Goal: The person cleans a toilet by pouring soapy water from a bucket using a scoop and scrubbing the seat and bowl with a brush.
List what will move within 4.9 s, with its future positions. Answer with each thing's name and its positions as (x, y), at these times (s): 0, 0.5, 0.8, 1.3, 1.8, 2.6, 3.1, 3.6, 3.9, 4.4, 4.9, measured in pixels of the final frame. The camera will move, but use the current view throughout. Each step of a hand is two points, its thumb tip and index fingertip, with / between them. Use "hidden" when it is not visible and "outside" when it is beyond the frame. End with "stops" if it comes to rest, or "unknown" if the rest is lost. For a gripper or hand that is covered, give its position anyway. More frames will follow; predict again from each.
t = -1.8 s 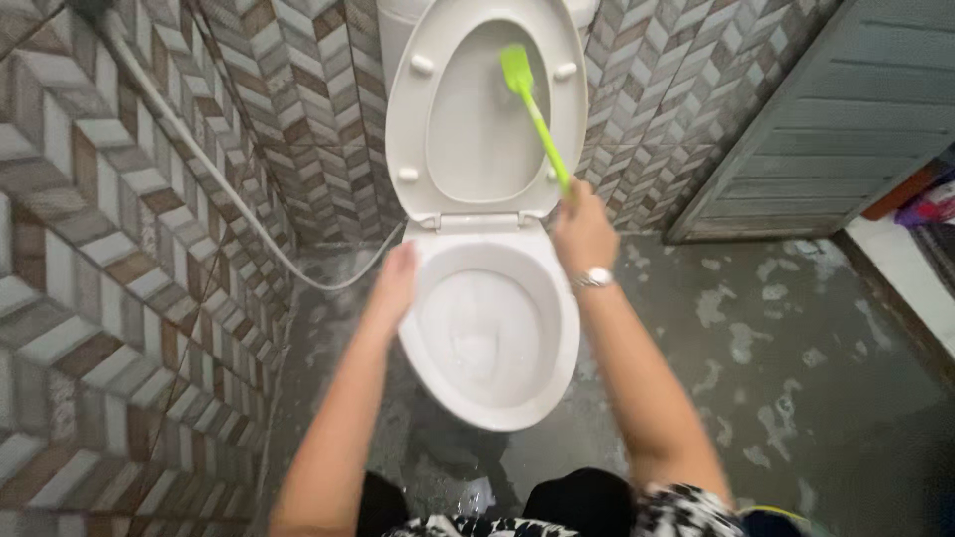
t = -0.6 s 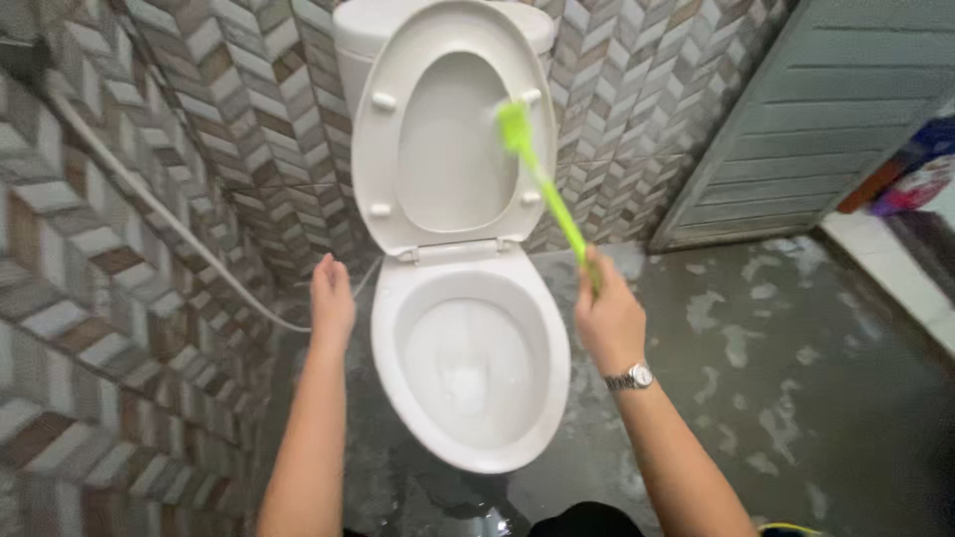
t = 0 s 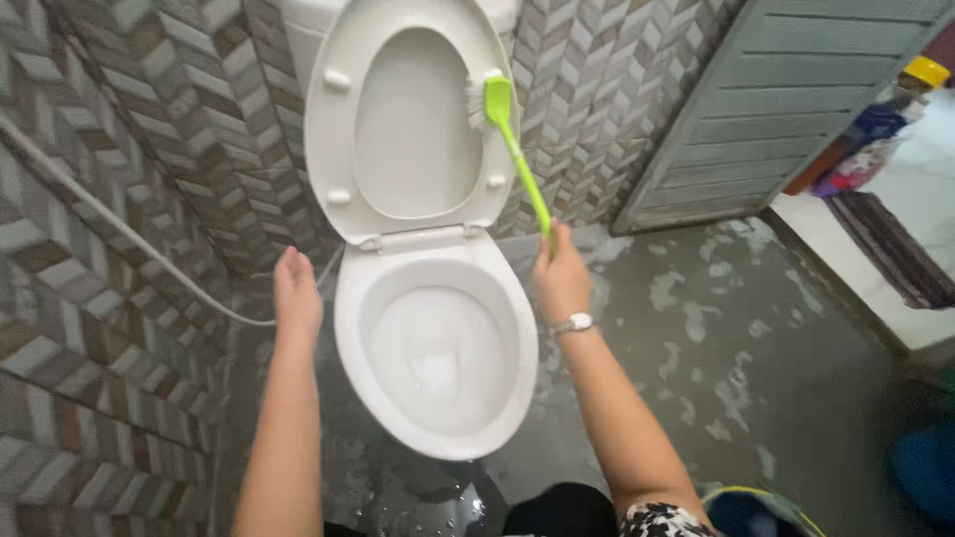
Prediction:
lime green toilet brush: (528, 179) (535, 224) (523, 183) (534, 216) (536, 244) (532, 241) (538, 196) (505, 113) (509, 127) (421, 139) (452, 112)
left hand: (302, 260)/(293, 250) (299, 253)/(292, 243) (301, 255)/(295, 246) (297, 253)/(291, 243) (298, 253)/(292, 244) (297, 257)/(291, 247) (282, 263)/(279, 253) stops
right hand: (544, 246)/(553, 228) (546, 278)/(556, 257) (534, 249)/(544, 227) (540, 272)/(553, 248) (549, 286)/(556, 267) (542, 291)/(551, 267) (557, 250)/(563, 234) (525, 168)/(527, 152) (515, 171)/(523, 152) (454, 204)/(457, 178) (470, 185)/(475, 161)

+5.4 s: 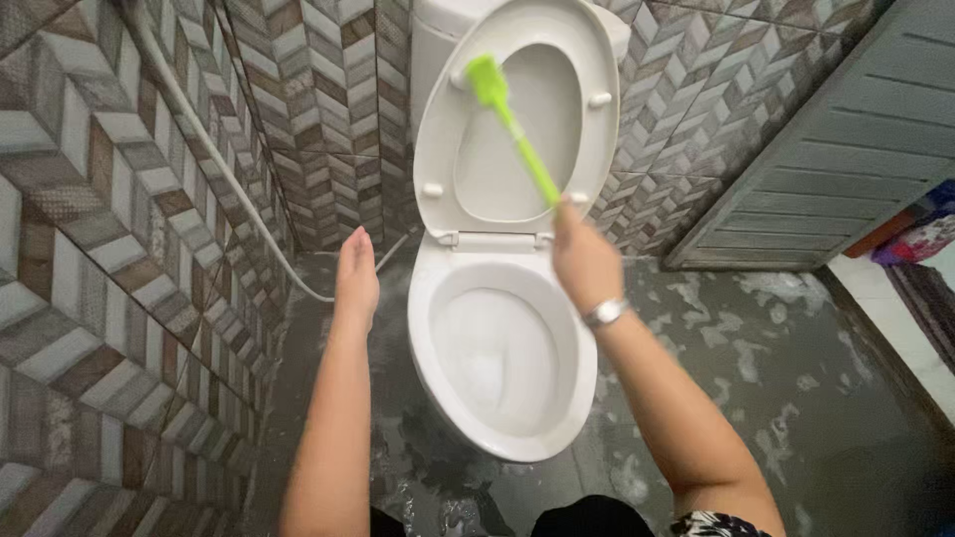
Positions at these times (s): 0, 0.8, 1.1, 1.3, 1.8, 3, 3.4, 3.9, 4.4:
lime green toilet brush: (533, 161) (589, 147) (540, 183) (513, 237) (509, 272) (512, 179) (506, 190) (518, 220) (525, 181)
right hand: (557, 224)/(563, 201) (592, 213)/(604, 202) (550, 227)/(540, 234) (522, 269)/(518, 271) (523, 302)/(530, 287) (541, 243)/(542, 219) (535, 254)/(538, 239) (539, 242)/(545, 227) (552, 224)/(555, 215)

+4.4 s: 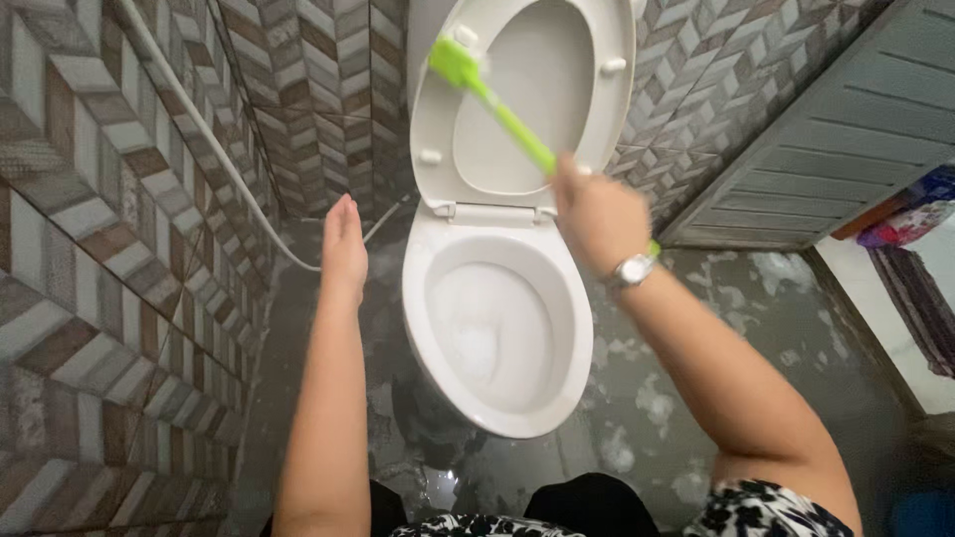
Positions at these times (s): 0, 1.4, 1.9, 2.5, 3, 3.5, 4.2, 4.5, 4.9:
lime green toilet brush: (534, 148) (514, 250) (534, 253) (616, 268) (612, 271) (591, 265) (640, 279) (632, 191) (625, 168)
left hand: (349, 210)/(350, 200) (342, 202)/(343, 191) (342, 189)/(341, 179) (339, 211)/(339, 198) (335, 252)/(332, 237) (326, 256)/(323, 240) (342, 253)/(341, 238) stops
right hand: (559, 197)/(562, 188) (536, 273)/(538, 259) (559, 274)/(560, 259) (629, 289)/(638, 281) (625, 290)/(632, 281) (613, 284)/(618, 275) (662, 298)/(668, 293) (634, 255)/(642, 244) (622, 239)/(627, 227)

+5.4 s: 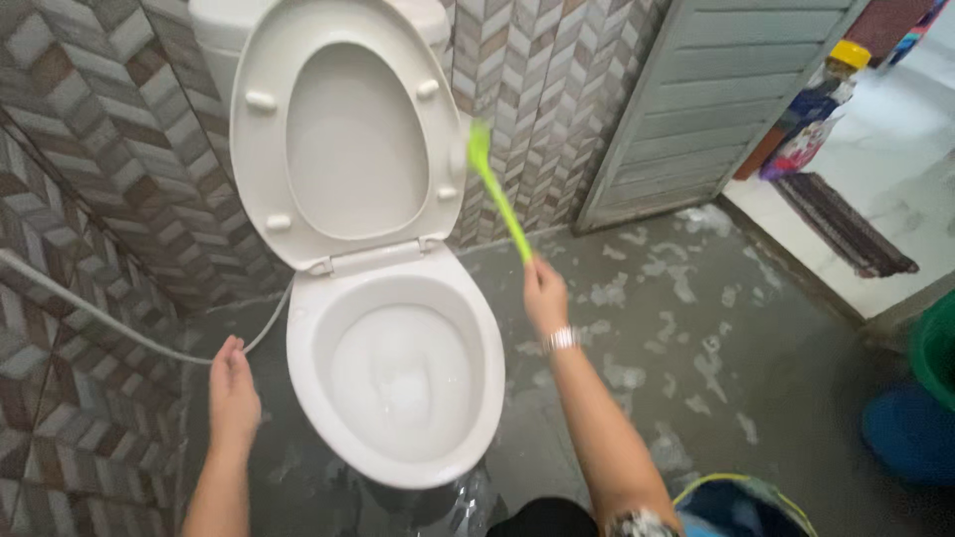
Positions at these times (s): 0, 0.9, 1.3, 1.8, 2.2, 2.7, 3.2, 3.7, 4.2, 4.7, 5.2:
lime green toilet brush: (506, 212) (501, 153) (512, 266) (427, 126) (368, 131) (347, 276) (364, 213) (365, 277) (376, 234) (365, 192) (401, 113)
left hand: (237, 351)/(238, 337) (250, 355)/(249, 339) (260, 356)/(257, 339) (250, 371)/(247, 352) (250, 374)/(245, 356) (247, 370)/(246, 352) (253, 370)/(252, 352) stops
right hand: (530, 261)/(534, 251) (523, 218)/(521, 218) (526, 302)/(527, 306) (446, 184)/(457, 163) (393, 205)/(397, 178) (383, 293)/(367, 276) (404, 249)/(406, 233) (398, 288)/(389, 284) (419, 264)/(419, 258) (414, 220)/(414, 205) (427, 169)/(438, 163)

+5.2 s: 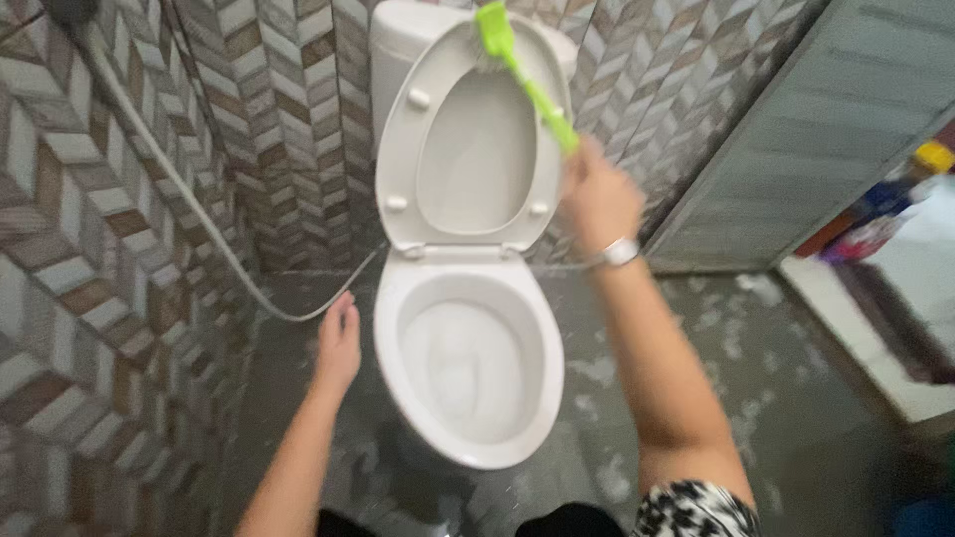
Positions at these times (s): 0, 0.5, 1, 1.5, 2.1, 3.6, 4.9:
lime green toilet brush: (551, 115) (605, 141) (607, 149) (604, 116) (617, 175) (573, 246) (578, 303)
right hand: (560, 166)/(568, 163) (618, 179)/(626, 165) (616, 183)/(628, 167) (616, 151)/(624, 139) (631, 204)/(639, 193) (573, 290)/(583, 279) (600, 334)/(607, 329)

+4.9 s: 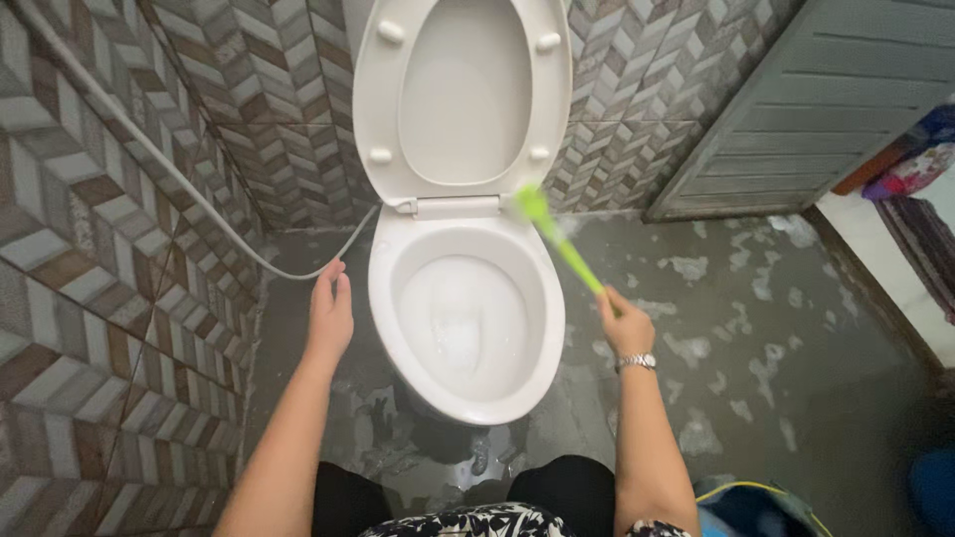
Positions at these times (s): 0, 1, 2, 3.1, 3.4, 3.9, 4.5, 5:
lime green toilet brush: (576, 261) (483, 261) (497, 255) (518, 206) (453, 205) (465, 186) (514, 56) (476, 100)
right hand: (598, 293)/(607, 288) (502, 278)/(513, 266) (515, 280)/(527, 272) (537, 234)/(548, 225) (472, 220)/(480, 206) (490, 204)/(497, 190) (531, 116)/(537, 118) (510, 140)/(523, 135)

